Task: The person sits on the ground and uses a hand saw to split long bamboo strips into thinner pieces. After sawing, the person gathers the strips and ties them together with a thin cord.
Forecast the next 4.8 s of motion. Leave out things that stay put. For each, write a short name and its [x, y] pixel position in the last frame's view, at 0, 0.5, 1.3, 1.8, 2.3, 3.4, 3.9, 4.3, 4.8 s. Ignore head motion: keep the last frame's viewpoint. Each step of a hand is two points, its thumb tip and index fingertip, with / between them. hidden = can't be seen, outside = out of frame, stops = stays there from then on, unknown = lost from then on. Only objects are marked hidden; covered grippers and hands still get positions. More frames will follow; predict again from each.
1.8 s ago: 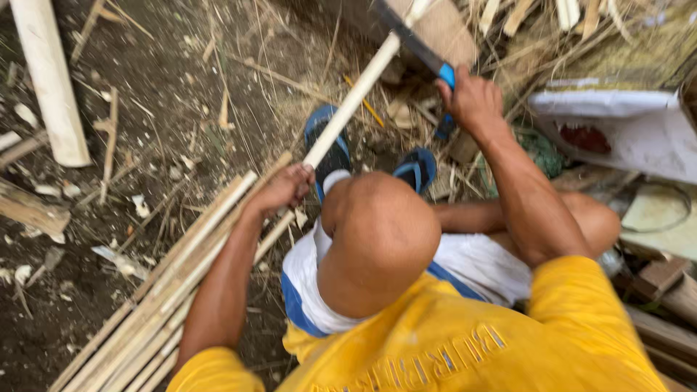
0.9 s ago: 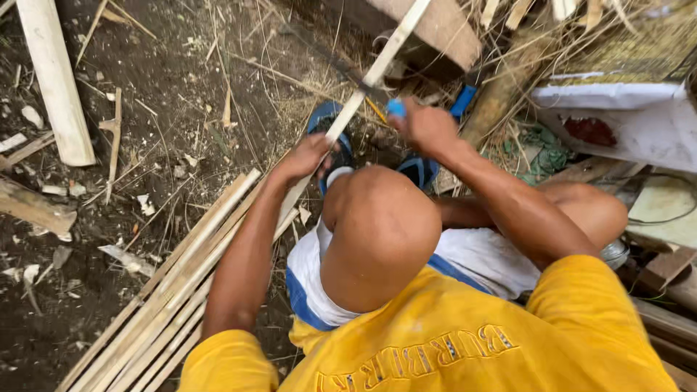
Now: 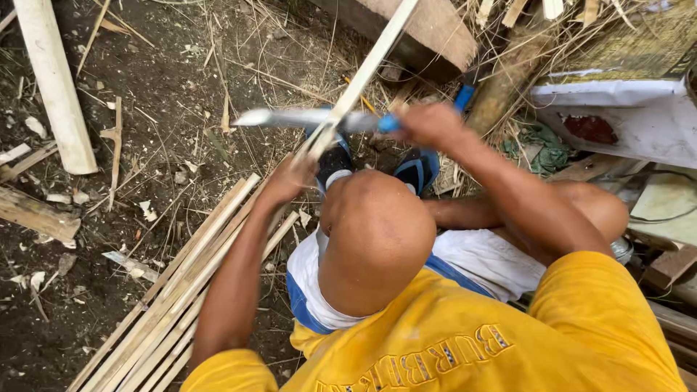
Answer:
machete with blue handle: [343, 121] [437, 53] [370, 98] [424, 51] [435, 55] [419, 57] [332, 111] [351, 135] [445, 54]
long bamboo strip: [348, 100] [349, 110] [341, 122] [348, 115] [349, 126] [344, 124] [346, 118] [350, 122] [305, 81]
left hand: [308, 163]/[314, 171] [335, 113]/[344, 122] [310, 169]/[312, 189] [325, 133]/[334, 143] [289, 194]/[295, 209] [300, 173]/[303, 192] [308, 166]/[308, 188] [306, 175]/[308, 193] [277, 148]/[267, 148]
right hand: [398, 115]/[420, 106] [443, 90]/[464, 91] [402, 115]/[409, 91] [432, 80]/[452, 84] [453, 90]/[477, 92] [431, 114]/[445, 107] [396, 118]/[408, 113] [415, 100]/[431, 91] [446, 100]/[455, 113]

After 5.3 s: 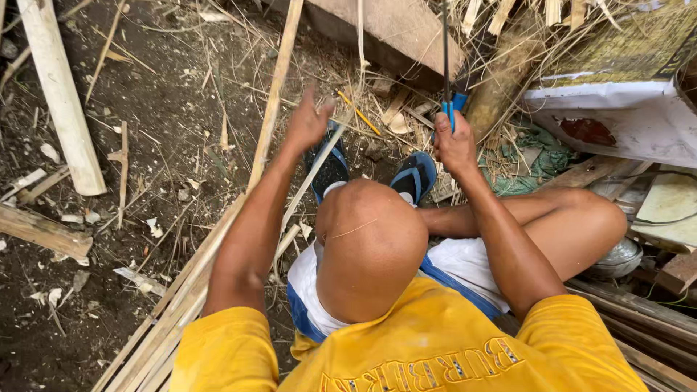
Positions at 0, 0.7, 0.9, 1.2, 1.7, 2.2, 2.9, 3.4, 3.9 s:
machete with blue handle: [446, 65] [429, 67] [406, 66] [395, 48] [391, 68] [415, 78] [380, 108] [480, 22] [394, 97]
long bamboo strip: [272, 103] [272, 103] [272, 103] [272, 103] [272, 103] [317, 103] [332, 118] [327, 115] [333, 114]
thin pale bamboo sliver: [321, 158] [327, 77] [320, 82] [211, 140] hidden hidden hidden hidden hidden
left hand: [335, 99]/[312, 79] [321, 88]/[325, 80] [317, 78]/[322, 71] [307, 119]/[316, 119] [294, 25]/[303, 1] [302, 152]/[294, 131] [310, 162]/[306, 162] [294, 181]/[293, 176] [309, 168]/[311, 177]
right hand: [440, 114]/[438, 129] [431, 122]/[429, 128] [415, 128]/[413, 126] [413, 99]/[419, 120] [410, 124]/[415, 141] [415, 124]/[423, 132] [404, 130]/[414, 115] [476, 56]/[489, 68] [413, 119]/[431, 110]

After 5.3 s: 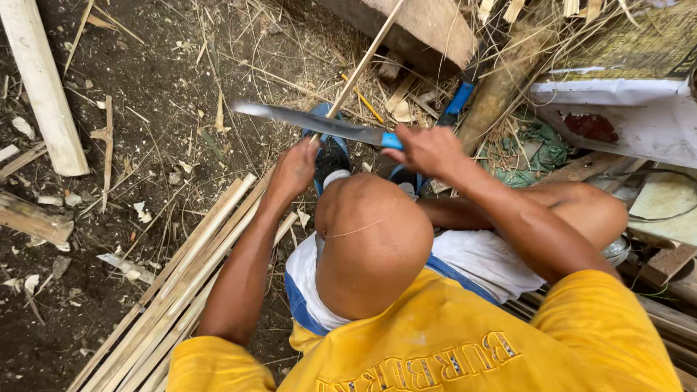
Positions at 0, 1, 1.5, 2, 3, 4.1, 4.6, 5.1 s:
machete with blue handle: [343, 130] [403, 72] [421, 71] [469, 69] [415, 57] [350, 112] [360, 113] [383, 85]
long bamboo strip: [342, 98] [169, 151] [311, 68] [344, 119] [345, 110] [346, 90] [336, 99] [338, 102]
left hand: [313, 140]/[316, 146] [274, 96]/[251, 63] [300, 124]/[306, 125] [336, 131]/[347, 133] [298, 178]/[292, 179] [311, 148]/[300, 153] [290, 174]/[283, 175] [311, 152]/[312, 160]
right hand: [391, 154]/[413, 142] [426, 114]/[443, 127] [425, 121]/[434, 129] [453, 112]/[447, 123] [434, 97]/[459, 90] [391, 148]/[409, 137] [418, 131]/[429, 114] [407, 117]/[422, 112]

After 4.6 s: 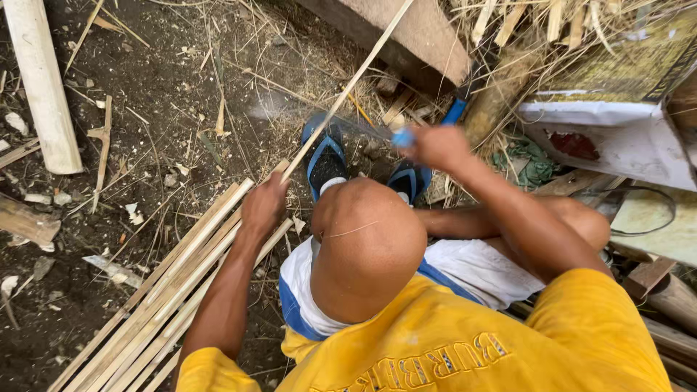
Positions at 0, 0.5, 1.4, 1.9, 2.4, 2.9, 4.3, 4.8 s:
machete with blue handle: [354, 125] [377, 99] [396, 67] [359, 107] [475, 29] [434, 47] [421, 71] [369, 114]
long bamboo strip: [332, 111] [334, 113] [358, 81] [329, 114] [320, 120] [332, 122] [324, 117] [337, 112]
left hand: [286, 182]/[278, 183] [307, 161]/[308, 169] [355, 98]/[363, 85] [300, 159]/[292, 160] [271, 186]/[265, 182] [294, 176]/[290, 181] [294, 164]/[292, 156] [322, 134]/[319, 130]
right hand: [409, 144]/[420, 128] [398, 130]/[413, 125] [408, 104]/[421, 112] [397, 141]/[415, 131] [469, 71]/[482, 84] [436, 90]/[453, 99] [430, 118]/[451, 105] [406, 143]/[422, 136]

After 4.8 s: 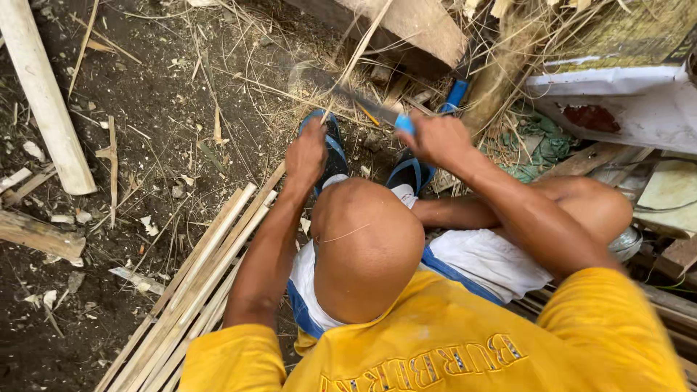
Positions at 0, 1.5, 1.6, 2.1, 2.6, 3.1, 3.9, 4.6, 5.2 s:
machete with blue handle: [365, 103] [460, 11] [381, 59] [396, 62] [469, 22] [340, 131] [443, 44] [355, 131] [475, 19]
long bamboo strip: [332, 103] [315, 114] [315, 112] [319, 115] [321, 120] [323, 109] [322, 112] [333, 113] [328, 114]
left hand: [317, 128]/[315, 124] [266, 189]/[261, 191] [263, 185]/[264, 193] [296, 163]/[283, 149] [282, 189]/[270, 187] [298, 153]/[291, 155] [296, 174]/[277, 150] [304, 159]/[296, 159] [294, 161]/[297, 174]
right hand: [405, 132]/[422, 124] [463, 47]/[484, 56] [420, 108]/[440, 94] [417, 112]/[435, 96] [467, 65]/[488, 68] [392, 134]/[415, 128] [453, 78]/[473, 82] [416, 132]/[430, 122] [472, 50]/[478, 67]

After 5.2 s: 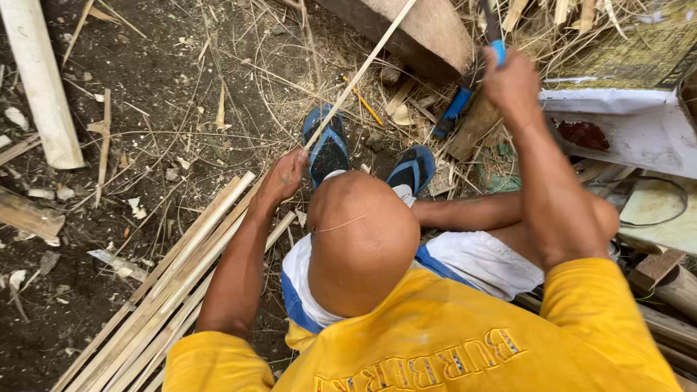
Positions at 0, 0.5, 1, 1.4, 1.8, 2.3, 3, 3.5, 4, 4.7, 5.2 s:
machete with blue handle: [490, 22] [476, 28] [443, 43] [418, 67] [487, 16] [500, 66] [658, 204] [645, 190] [633, 190] [591, 238] [648, 219]
long bamboo strip: [335, 109] [333, 108] [336, 107] [329, 103] [325, 97] [331, 105] [353, 24] stops
thin dark cord: [670, 218] [670, 218] [670, 218] [670, 218] [670, 218] [670, 218] [670, 218] [670, 218] [667, 207] outside outside
left hand: [301, 153]/[302, 167] [295, 146]/[297, 170] [311, 155]/[307, 162] [295, 150]/[289, 139] [299, 141]/[292, 121] [403, 48]/[385, 55] [669, 172]/[657, 145] [611, 226]/[604, 207] [578, 216]/[582, 204] outside outside
right hand: [486, 52]/[489, 70] [468, 67]/[484, 77] [448, 86]/[468, 87] [434, 107]/[453, 106] [480, 57]/[487, 74] [491, 101]/[489, 120] [620, 244]/[621, 250] [618, 209]/[627, 213] [605, 212]/[606, 212] [554, 260]/[531, 259] [623, 237]/[591, 215]

